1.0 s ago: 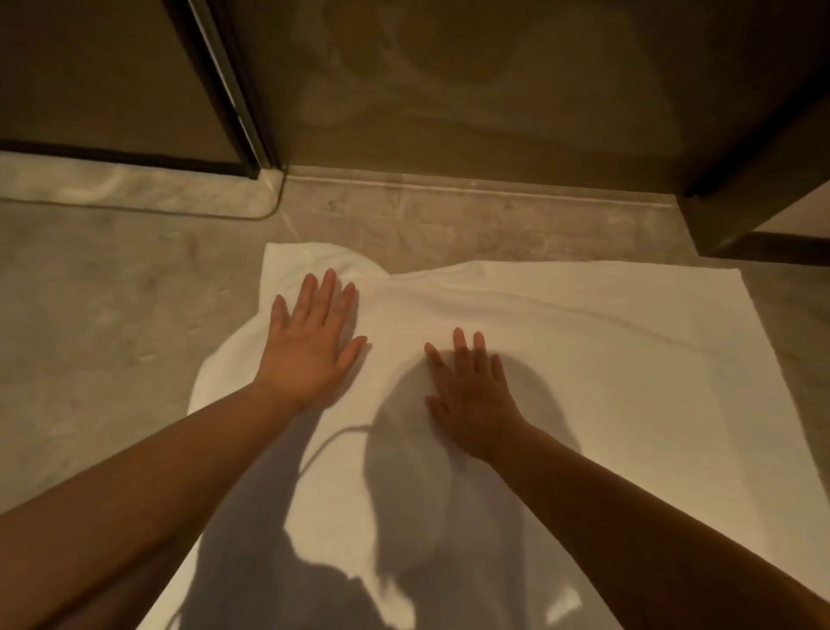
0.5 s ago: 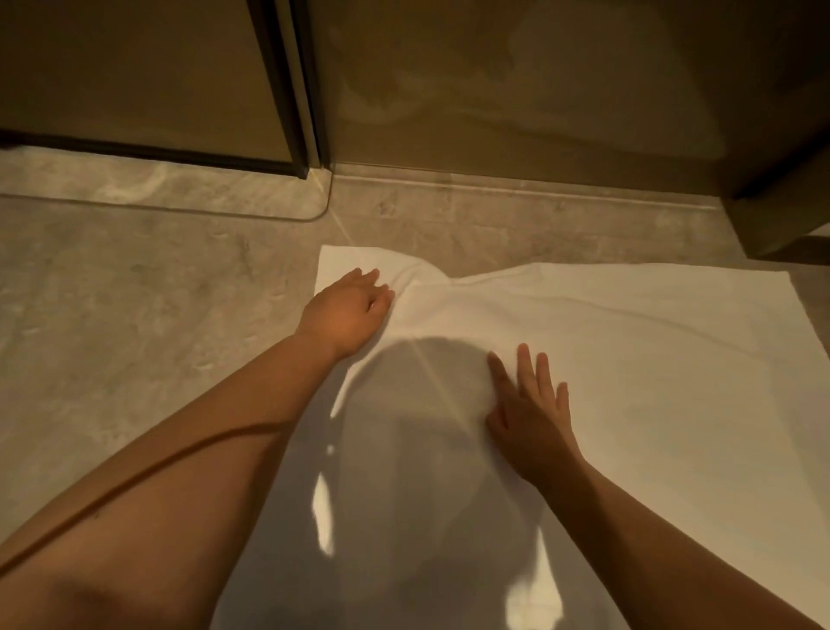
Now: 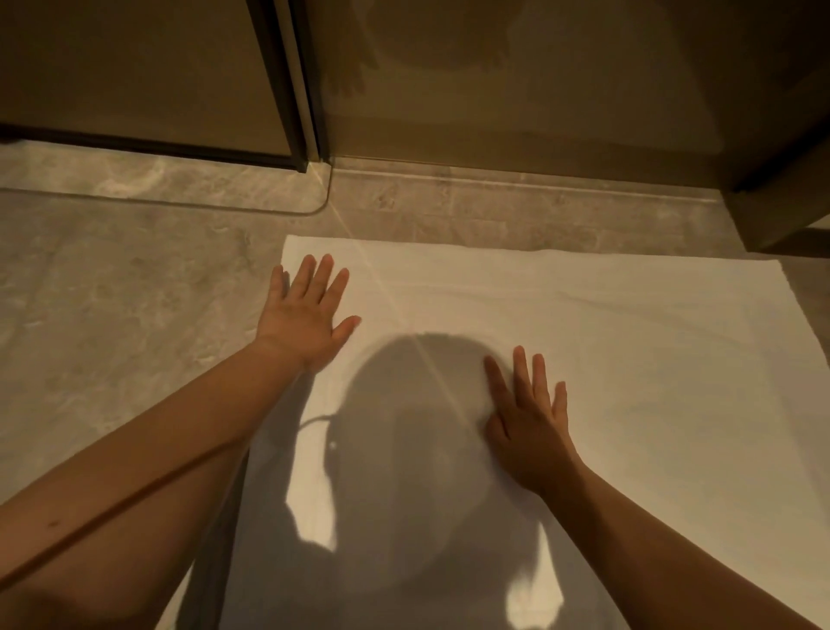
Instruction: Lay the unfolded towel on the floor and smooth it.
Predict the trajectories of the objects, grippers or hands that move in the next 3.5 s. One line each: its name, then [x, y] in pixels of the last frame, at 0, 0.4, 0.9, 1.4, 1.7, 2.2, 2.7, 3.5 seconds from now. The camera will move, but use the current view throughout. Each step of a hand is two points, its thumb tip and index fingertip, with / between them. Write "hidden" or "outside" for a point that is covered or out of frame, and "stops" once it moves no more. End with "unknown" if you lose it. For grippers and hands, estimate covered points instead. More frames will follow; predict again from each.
white towel: [532, 435] [534, 432] [529, 425] [532, 417] [538, 404] [535, 396] [536, 395] [560, 409]
left hand: [356, 312]/[342, 263] [397, 353]/[380, 303] [421, 371]/[410, 316] [444, 420]/[439, 351] [447, 421]/[442, 353] [444, 420]/[439, 353] [472, 460]/[475, 402] [477, 599]/[459, 503]
right hand: [492, 408]/[491, 354] [464, 412]/[491, 352] [529, 406]/[556, 361] [528, 365]/[550, 318] [514, 313]/[533, 268] [494, 362]/[505, 312] [609, 480]/[616, 421] [647, 570]/[657, 480]

